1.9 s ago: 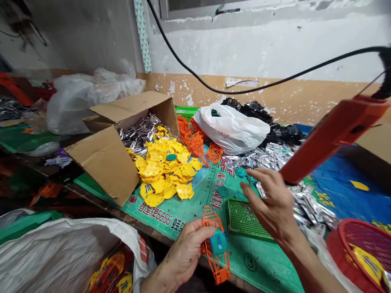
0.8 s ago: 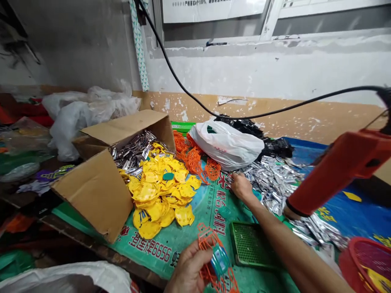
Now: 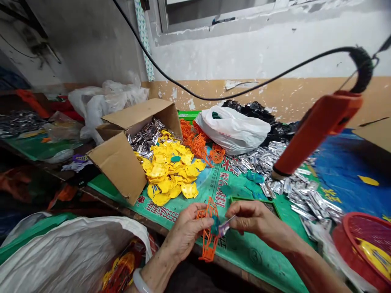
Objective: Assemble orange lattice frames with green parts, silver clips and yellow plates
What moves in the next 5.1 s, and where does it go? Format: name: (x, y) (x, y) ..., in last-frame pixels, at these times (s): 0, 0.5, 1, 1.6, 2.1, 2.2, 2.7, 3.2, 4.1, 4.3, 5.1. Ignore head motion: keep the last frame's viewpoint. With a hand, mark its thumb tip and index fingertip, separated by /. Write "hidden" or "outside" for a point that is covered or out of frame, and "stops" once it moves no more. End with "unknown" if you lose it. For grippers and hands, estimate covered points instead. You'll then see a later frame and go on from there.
orange lattice frame with green part: (211, 229) (225, 222) (234, 218) (243, 229) (243, 235) (245, 236) (240, 233) (247, 238) (247, 242) (247, 242) (230, 258)
silver clip: (225, 225) (232, 229) (238, 245) hidden hidden hidden hidden (236, 254) (246, 264) (249, 263) (226, 239)
left hand: (217, 220)/(213, 208) (233, 239)/(232, 222) (228, 250)/(248, 237) (238, 264)/(256, 247) (242, 261)/(256, 246) (244, 262)/(255, 246) (245, 259)/(249, 252) (234, 253)/(244, 243) (234, 262)/(249, 257) (234, 260)/(251, 251) (233, 243)/(232, 243)
right hand: (225, 219)/(227, 220) (231, 232)/(233, 229) (244, 245)/(242, 242) (252, 260)/(251, 255) (255, 268)/(256, 267) (255, 268)/(256, 267) (255, 262)/(246, 250) (261, 263)/(255, 260) (265, 274)/(259, 268) (260, 269)/(254, 267) (245, 237)/(245, 225)

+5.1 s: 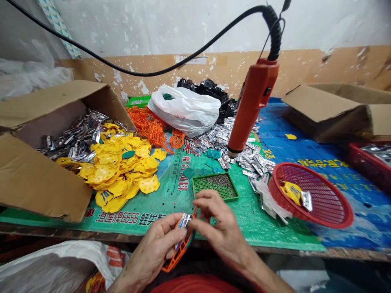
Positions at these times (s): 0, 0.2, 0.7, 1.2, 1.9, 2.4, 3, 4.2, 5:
orange lattice frame with green part: (183, 243) (184, 236) (194, 244) (201, 238) (203, 238) (204, 238) (204, 238) (205, 233) (203, 233)
orange electric screwdriver: (252, 107) (252, 107) (222, 101) (268, 140) (266, 145) (266, 146) (245, 167) (250, 170) (267, 154)
silver clip: (183, 224) (184, 221) (195, 226) (202, 223) (204, 223) (206, 221) (208, 221) (211, 219) (205, 218)
left hand: (188, 227)/(190, 225) (191, 223)/(191, 225) (201, 230)/(200, 233) (208, 222)/(206, 232) (210, 223)/(207, 233) (213, 224)/(210, 232) (216, 224)/(216, 228) (219, 223)/(221, 233) (213, 219)/(211, 227)
right hand: (195, 218)/(194, 207) (267, 149)/(292, 130) (216, 108)/(207, 111) (233, 157)/(238, 157) (231, 161)/(238, 161) (232, 161)/(240, 157) (238, 180)/(243, 144) (222, 192)/(229, 157) (240, 166)/(253, 136)

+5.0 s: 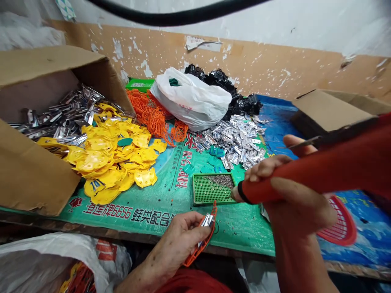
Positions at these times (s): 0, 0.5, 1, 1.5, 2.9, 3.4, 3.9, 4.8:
orange lattice frame with green part: (203, 239) (201, 239) (205, 242) (209, 235) (206, 240) (212, 239) stops
orange electric screwdriver: (318, 169) (286, 152) (281, 153) (282, 153) (297, 220) (299, 216) (300, 217) (304, 231)
silver clip: (206, 222) (203, 222) (207, 226) (209, 228) (213, 234) (215, 237) (215, 238) (213, 239)
left hand: (216, 226)/(212, 233) (210, 223)/(207, 232) (215, 232)/(214, 241) (216, 237)/(221, 225) (213, 248)/(219, 224) (215, 252)/(214, 241) (215, 253)/(216, 242) (212, 246)/(210, 249)
right hand: (265, 175)/(284, 142) (238, 163)/(245, 164) (236, 162)/(244, 162) (237, 162)/(245, 162) (293, 252)/(281, 178) (287, 243)/(279, 172) (284, 245)/(274, 176) (242, 247)/(247, 197)

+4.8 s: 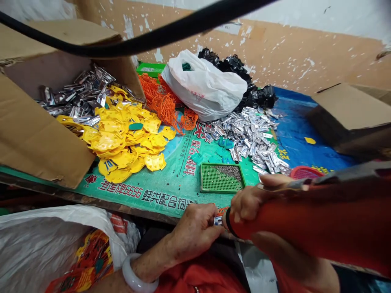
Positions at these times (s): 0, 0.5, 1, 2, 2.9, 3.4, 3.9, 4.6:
orange lattice frame with green part: (219, 218) (224, 219) (212, 189) (192, 221) hidden hidden hidden (164, 205)
orange electric screwdriver: (318, 218) (328, 167) (258, 112) stops
silver clip: (218, 221) (221, 221) (213, 206) (200, 226) hidden hidden hidden (168, 201)
left hand: (217, 227)/(215, 229) (220, 235)/(213, 227) (201, 213)/(207, 215) (191, 196)/(210, 192) unknown
right hand: (258, 223)/(268, 179) (298, 168)/(322, 142) unknown

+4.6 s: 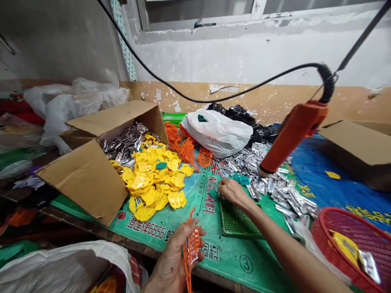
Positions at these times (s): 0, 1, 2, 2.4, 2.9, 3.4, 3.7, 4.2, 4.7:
orange lattice frame with green part: (191, 248) (213, 245) (217, 232) (219, 232) (229, 227) (237, 233) (243, 241) (243, 242) (240, 242)
silver clip: (194, 244) hidden hidden hidden hidden (234, 219) (237, 219) (238, 220) (237, 223)
silver clip: hidden (225, 221) (233, 233) (236, 237) (233, 241) (240, 253) (245, 265) stops
left hand: (194, 221)/(197, 222) (207, 217)/(213, 220) (217, 233)/(211, 224) (219, 234)/(215, 230) (230, 249)/(239, 237) (236, 258)/(245, 248) (232, 262)/(245, 257) (231, 263)/(245, 261) (233, 263)/(245, 264)
right hand: (212, 185)/(213, 183) (227, 228)/(218, 200) (237, 237)/(237, 230) (240, 236)/(239, 241) (242, 245)/(239, 244) (252, 256)/(251, 256) (264, 268)/(258, 263) (265, 270)/(258, 269) (263, 268)/(254, 267)

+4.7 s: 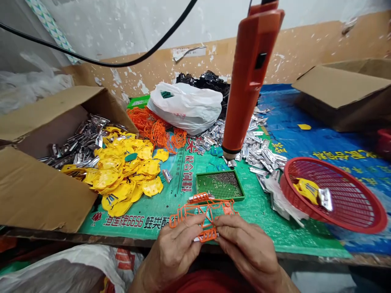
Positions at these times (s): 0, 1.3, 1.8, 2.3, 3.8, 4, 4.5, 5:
orange lattice frame with green part: (203, 216) (208, 214) (203, 212) (201, 254) (194, 234) (197, 231) (207, 230) (203, 226)
orange electric screwdriver: (249, 83) (249, 83) (249, 83) (249, 83) (243, 106) (240, 122) (243, 136) (243, 138)
silver clip: (200, 198) (209, 197) (204, 195) hidden hidden hidden hidden hidden
silver clip: (205, 238) (205, 234) (201, 231) hidden (194, 222) (196, 220) (206, 224) (201, 221)
left hand: (197, 236)/(208, 233) (191, 236)/(201, 237) (192, 231)/(201, 227) (202, 266)/(202, 280) (199, 225)/(199, 234) (201, 224)/(199, 233) (207, 226)/(207, 237) (201, 223)/(200, 234)
right hand: (221, 234)/(213, 236) (220, 235)/(214, 230) (220, 231)/(212, 227) (201, 251)/(212, 262) (212, 120)/(217, 100) (206, 136)/(216, 130) (208, 152)/(216, 154) (209, 153)/(216, 154)

